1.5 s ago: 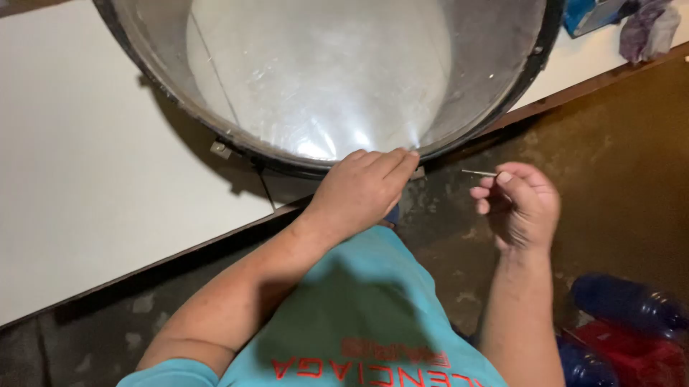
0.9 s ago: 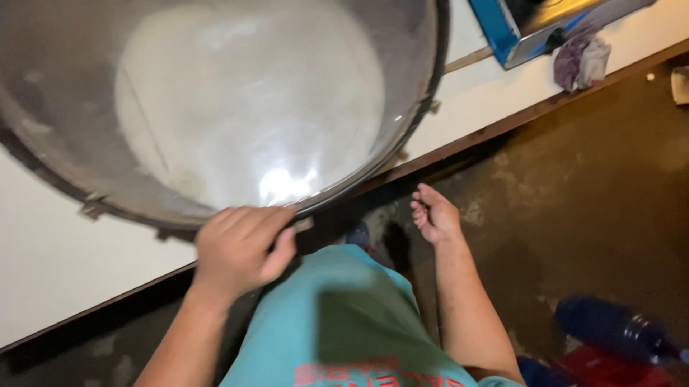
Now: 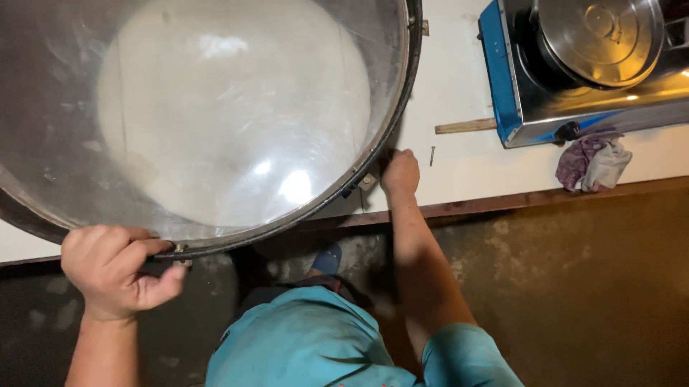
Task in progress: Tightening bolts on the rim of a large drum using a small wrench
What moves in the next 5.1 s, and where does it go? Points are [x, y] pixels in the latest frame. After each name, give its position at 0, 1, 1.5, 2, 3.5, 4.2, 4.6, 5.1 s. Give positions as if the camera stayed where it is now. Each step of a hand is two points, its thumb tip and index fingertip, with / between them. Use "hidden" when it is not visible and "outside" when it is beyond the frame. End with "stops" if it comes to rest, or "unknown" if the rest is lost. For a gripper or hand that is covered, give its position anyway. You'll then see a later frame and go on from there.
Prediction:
large drum with clear head and black rim: [210, 113] [127, 142] [147, 179] [147, 179] [103, 186] [116, 188] stops
small silver wrench: hidden [386, 229] [335, 298] [335, 265] [306, 242] [304, 249] [301, 226] [297, 243]
left hand: [184, 263]/[162, 250] [131, 263]/[67, 267] [289, 333]/[286, 282] [308, 305]/[309, 291] [215, 234]/[217, 256] [227, 243]/[228, 241] [227, 238]/[228, 234] [231, 241]/[231, 231]
right hand: [396, 166]/[394, 162] [398, 256]/[391, 254] [346, 301]/[332, 298] [328, 264]/[324, 268] [300, 249]/[302, 257] [304, 252]/[300, 260] [302, 228]/[304, 226] [315, 263]/[298, 242]

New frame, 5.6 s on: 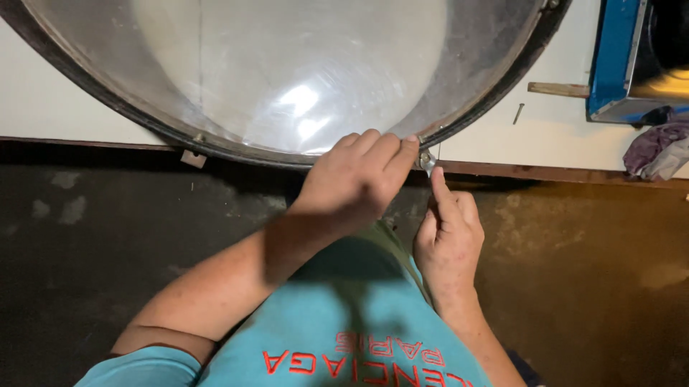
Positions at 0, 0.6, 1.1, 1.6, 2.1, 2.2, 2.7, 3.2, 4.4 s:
small silver wrench: [431, 169] [421, 189] [437, 151] [438, 174] [425, 173] [423, 173] [422, 185] [424, 183] [425, 175]
right hand: [436, 206]/[436, 172] [410, 215]/[428, 170] [460, 167]/[448, 142] [453, 208]/[448, 183] [419, 212]/[428, 180] [417, 214]/[427, 180] [418, 208]/[430, 180] [423, 199]/[431, 182] [428, 213]/[432, 182]

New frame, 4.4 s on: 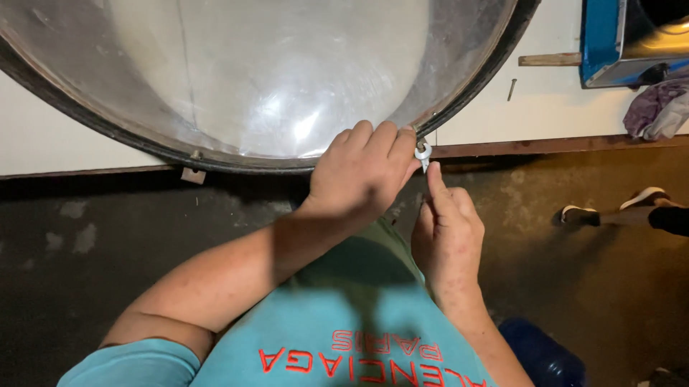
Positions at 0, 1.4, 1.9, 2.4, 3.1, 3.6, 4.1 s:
large drum with clear head and black rim: [261, 71] [275, 67] [267, 66] [262, 61] [270, 70] [259, 66] [263, 72]
small silver wrench: [424, 162] [465, 132] [425, 153] [425, 148] [427, 153] [425, 159] [421, 166]
left hand: [408, 149]/[404, 134] [413, 143]/[405, 136] [413, 145]/[401, 136] [410, 140]/[405, 135] [417, 146]/[407, 135] [409, 146]/[405, 132] [401, 132]/[401, 133]
right hand: [433, 201]/[433, 168] [499, 167]/[471, 138] [436, 187]/[431, 157] [443, 182]/[433, 147] [445, 180]/[435, 153] [430, 185]/[433, 156] [421, 177]/[432, 150]

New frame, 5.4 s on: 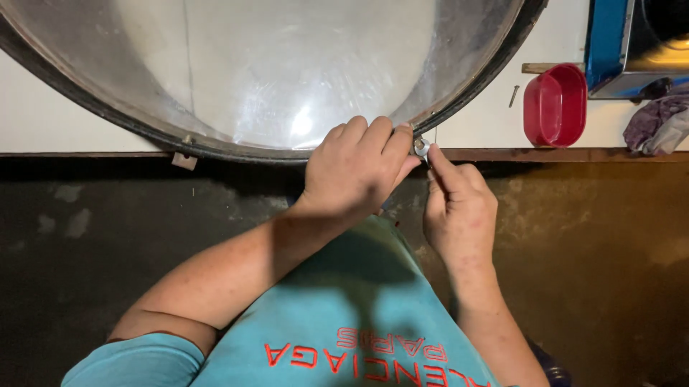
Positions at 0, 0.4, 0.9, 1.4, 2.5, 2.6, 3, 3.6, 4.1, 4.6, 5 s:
large drum with clear head and black rim: [264, 67] [267, 67] [274, 68] [271, 66] [249, 65] [252, 66] [254, 68] [253, 65] [256, 67] [259, 74] [259, 76]
small silver wrench: [425, 154] [420, 165] [436, 132] [426, 160] [416, 172] [414, 173] [432, 137] [426, 157] [411, 169] [409, 176] [438, 129]
left hand: [412, 157]/[400, 134] [400, 134]/[401, 130] [416, 134]/[398, 141] [404, 137]/[399, 137] [397, 132]/[396, 132] [398, 132]/[396, 132] [396, 141]/[401, 128] [388, 154]/[402, 131] [392, 155]/[402, 129] [395, 152]/[402, 129] [397, 140]/[401, 128]
right hand: [437, 174]/[432, 148] [422, 189]/[428, 153] [465, 136]/[451, 126] [438, 193]/[435, 164] [412, 190]/[423, 154] [412, 190]/[424, 157] [467, 138]/[446, 130] [437, 195]/[434, 160] [407, 185]/[421, 157] [406, 175]/[422, 152] [474, 142]/[445, 126]

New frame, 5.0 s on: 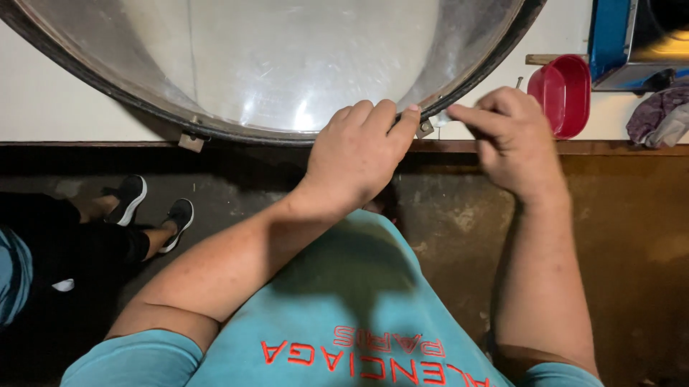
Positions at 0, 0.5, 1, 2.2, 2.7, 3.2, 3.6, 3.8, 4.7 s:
large drum with clear head and black rim: [267, 59] [265, 50] [260, 51] [254, 41] [254, 43] [254, 43] [258, 47] stops
small silver wrench: [444, 117] [431, 140] [426, 142] [436, 137] [450, 152] [425, 166] [408, 179] [404, 180] [445, 165]
left hand: [405, 125]/[409, 113] [395, 137]/[407, 109] [397, 133]/[407, 112] [400, 129]/[409, 113] [399, 131]/[406, 112] [397, 127]/[406, 113] [400, 131]/[408, 116] [402, 135]/[409, 113] [400, 127]/[408, 112]
right hand: [480, 130]/[451, 114] [442, 166]/[437, 138] [427, 162]/[429, 138] [428, 137]/[431, 130] [457, 170]/[452, 140] [425, 179]/[419, 151] [411, 166]/[402, 156] [408, 165]/[400, 157] [445, 171]/[436, 166]

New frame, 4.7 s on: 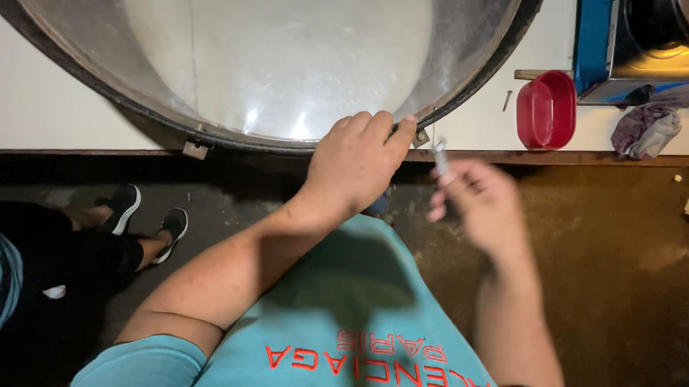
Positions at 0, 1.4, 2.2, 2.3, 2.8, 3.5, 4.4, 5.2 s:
large drum with clear head and black rim: [269, 61] [270, 64] [267, 60] [267, 61] [264, 59] [275, 66] [276, 76] [278, 51]
small silver wrench: [444, 172] [449, 130] [425, 170] [416, 188] [424, 184] [436, 175] [437, 148] [421, 190]
left hand: [402, 134]/[409, 121] [386, 146]/[409, 116] [398, 139]/[408, 123] [399, 140]/[407, 124] [399, 137]/[411, 121] [389, 134]/[410, 119] [394, 139]/[410, 122] [393, 139]/[408, 122]
right hand: [443, 178]/[434, 173] [456, 131]/[454, 133] [429, 173]/[419, 174] [419, 174]/[410, 175] [423, 168]/[420, 168] [437, 180]/[430, 174] [446, 150]/[444, 151] [422, 177]/[414, 176]

